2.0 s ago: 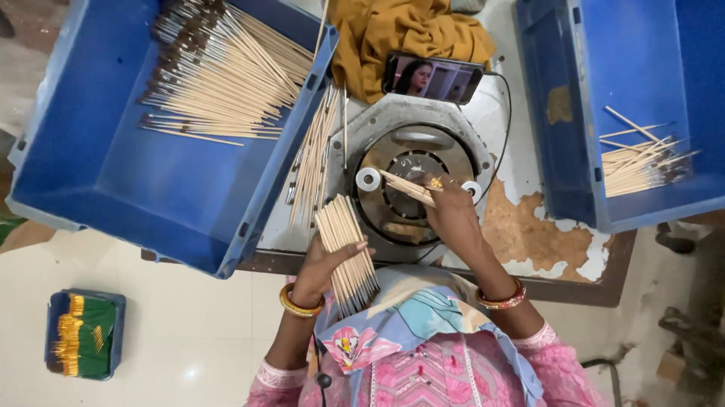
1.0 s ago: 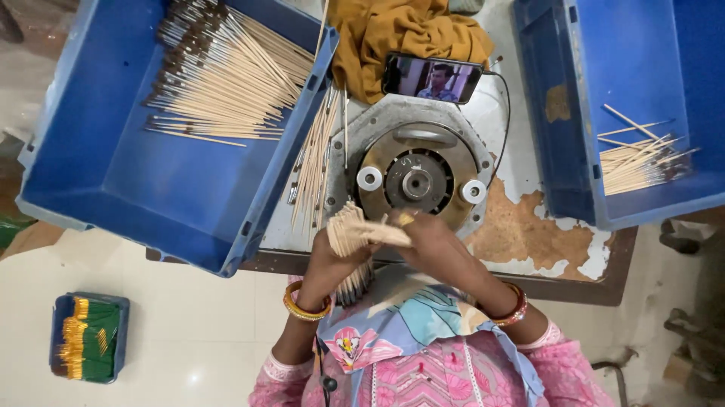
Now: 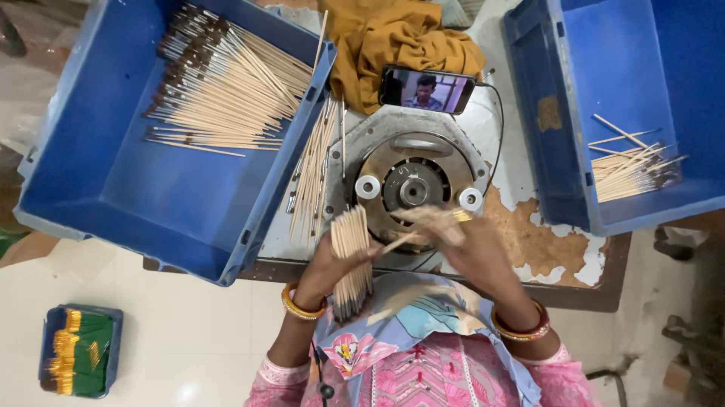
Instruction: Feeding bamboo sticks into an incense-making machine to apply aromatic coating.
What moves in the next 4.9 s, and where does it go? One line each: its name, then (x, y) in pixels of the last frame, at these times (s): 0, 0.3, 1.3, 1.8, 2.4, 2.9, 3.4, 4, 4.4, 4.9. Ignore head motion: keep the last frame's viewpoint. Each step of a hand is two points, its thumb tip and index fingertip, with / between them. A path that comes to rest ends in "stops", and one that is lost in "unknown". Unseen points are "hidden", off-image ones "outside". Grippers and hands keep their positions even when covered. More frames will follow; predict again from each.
bundle of wooden-handled paintbrushes: (433, 224) (412, 198) (410, 197) (422, 186) (438, 209) (427, 210) stops
left hand: (372, 248)/(369, 231) (351, 246)/(350, 233) (358, 252)/(355, 238) (362, 235)/(359, 225) (377, 249)/(373, 235) (387, 257)/(375, 238) stops
right hand: (424, 230)/(426, 216) (432, 206)/(425, 182) (425, 208)/(424, 187) (441, 208)/(440, 191) (416, 220)/(421, 228) (412, 207)/(405, 202) (409, 212)/(407, 202) (406, 210)/(404, 206) (405, 211)/(404, 207) (409, 208)/(403, 201)

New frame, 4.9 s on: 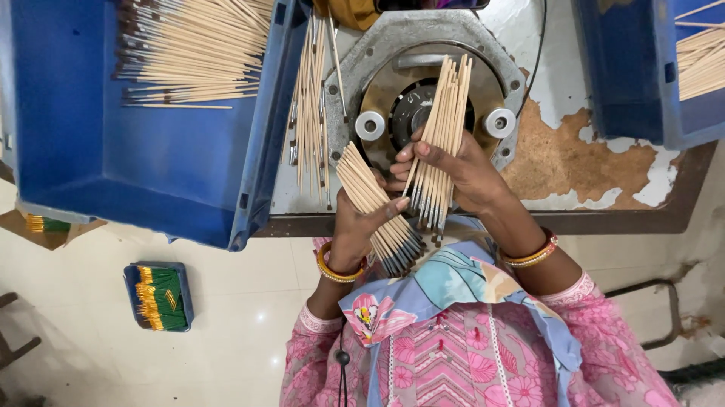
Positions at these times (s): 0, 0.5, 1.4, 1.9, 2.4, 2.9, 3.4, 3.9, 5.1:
bundle of wooden-handled paintbrushes: (379, 210) (320, 200) (200, 145) stops
bundle of wooden-handled paintbrushes: (441, 145) (450, 145) (383, 214) (418, 223) (415, 208) (428, 205) (428, 206) (431, 204) (430, 198)
left hand: (403, 204)/(384, 184) (331, 181)/(321, 159) (372, 233)/(383, 186) (439, 222)/(449, 213) (421, 227)/(432, 213) (427, 227)/(432, 209) (428, 232)/(435, 214) (431, 225)/(435, 203) (433, 220)/(430, 195)
right hand: (423, 148)/(417, 139) (428, 159)/(421, 153) (419, 221)/(418, 208) (397, 185)/(383, 170) (421, 211)/(418, 204) (431, 212)/(429, 200) (432, 219)/(430, 202) (430, 207)/(431, 194) (443, 200)/(438, 198)

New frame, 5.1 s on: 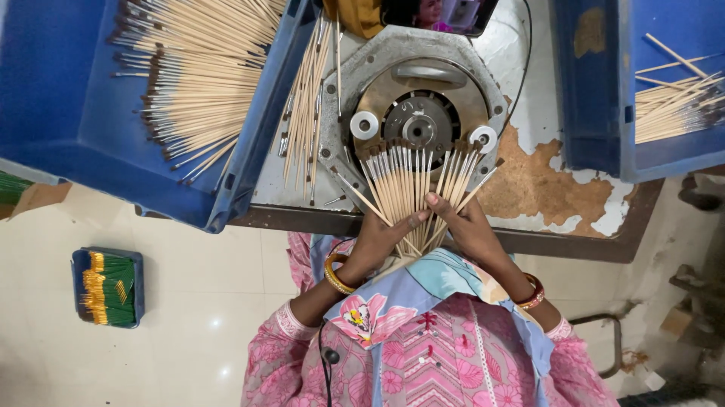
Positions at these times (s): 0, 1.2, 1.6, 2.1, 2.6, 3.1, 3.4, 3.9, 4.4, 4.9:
bundle of wooden-handled paintbrushes: (420, 194) (424, 197) (424, 198) (419, 198) (417, 200) (416, 200) (411, 202) (382, 149) (364, 152) (359, 156)
left hand: (423, 215)/(420, 192) (431, 231)/(428, 209) (434, 234)/(429, 206) (434, 231)/(426, 214) (434, 230)/(427, 216) (434, 230)/(427, 212) (420, 226)/(421, 215) (400, 166)/(408, 165) (397, 173)/(394, 168) (393, 180)/(390, 177)
right hand: (433, 198)/(426, 196) (460, 184)/(443, 196) (459, 187)/(443, 199) (448, 184)/(453, 177) (445, 188)/(453, 180) (445, 187)/(450, 188) (437, 204)/(439, 204) (431, 193)/(418, 200) (419, 205)/(418, 212) (428, 219)/(418, 199)

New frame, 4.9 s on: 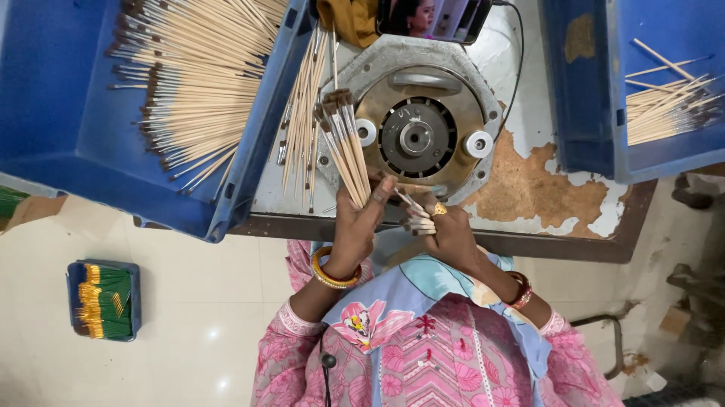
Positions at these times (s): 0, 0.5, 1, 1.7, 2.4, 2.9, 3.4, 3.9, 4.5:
bundle of wooden-handled paintbrushes: (353, 161) (355, 170) (330, 232) (330, 179) (434, 204) (424, 196) (422, 195) (416, 198) (427, 200)
left hand: (388, 184)/(385, 181) (390, 199)/(387, 189) (378, 247)/(372, 240) (360, 188)/(364, 186) (442, 239)/(448, 216) (418, 221)/(429, 211) (414, 227)/(425, 211) (413, 227)/(417, 206) (422, 239)/(420, 219)
right hand: (424, 222)/(413, 203) (418, 229)/(407, 212) (407, 254)/(399, 254) (412, 220)/(401, 208) (421, 207)/(418, 174) (426, 200)/(426, 186) (417, 209)/(420, 188) (414, 207)/(417, 183) (418, 220)/(412, 200)

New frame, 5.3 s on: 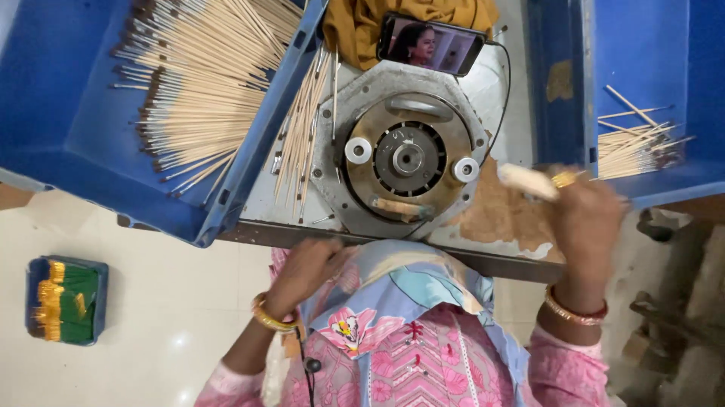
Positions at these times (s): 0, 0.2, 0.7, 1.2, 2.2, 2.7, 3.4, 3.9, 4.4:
bundle of wooden-handled paintbrushes: (532, 182) (634, 144) (624, 132) (624, 141) stops
left hand: (349, 260)/(337, 261) (298, 305)/(301, 293) (315, 267)/(297, 258) outside/(441, 375) (324, 375)/(341, 353) unknown
right hand: (547, 189)/(544, 180) (629, 149)/(636, 142) (594, 152)/(602, 141) (599, 147)/(603, 143) (604, 142)/(608, 142) (606, 134)/(608, 136) (602, 152)/(602, 149) (603, 148)/(602, 149) (600, 140)/(599, 141)

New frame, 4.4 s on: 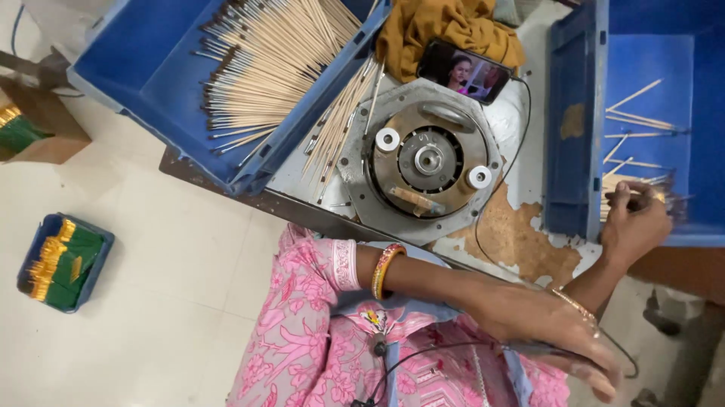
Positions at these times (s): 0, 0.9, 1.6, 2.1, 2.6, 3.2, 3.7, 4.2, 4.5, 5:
bundle of wooden-handled paintbrushes: (254, 99) (257, 81) (242, 98) (189, 75) (202, 75) (204, 86) (382, 221) (374, 220) (384, 225) (388, 230)
left hand: (545, 375)/(592, 372) (274, 82)/(284, 48) (270, 106)/(280, 89) (232, 108)/(252, 85) (242, 78)/(220, 49) (217, 65)/(210, 65) (401, 210)/(406, 196) (397, 222)/(401, 203) (404, 227)/(408, 201) (409, 234)/(412, 208)
right hand: (623, 190)/(621, 191) (603, 203)/(605, 203) (637, 227)/(635, 230) (628, 196)/(628, 198) (628, 176)/(627, 177) (530, 169)/(533, 171) (388, 150)/(387, 139) (385, 173)/(377, 161) (410, 170)/(403, 170) (424, 169)/(424, 168)

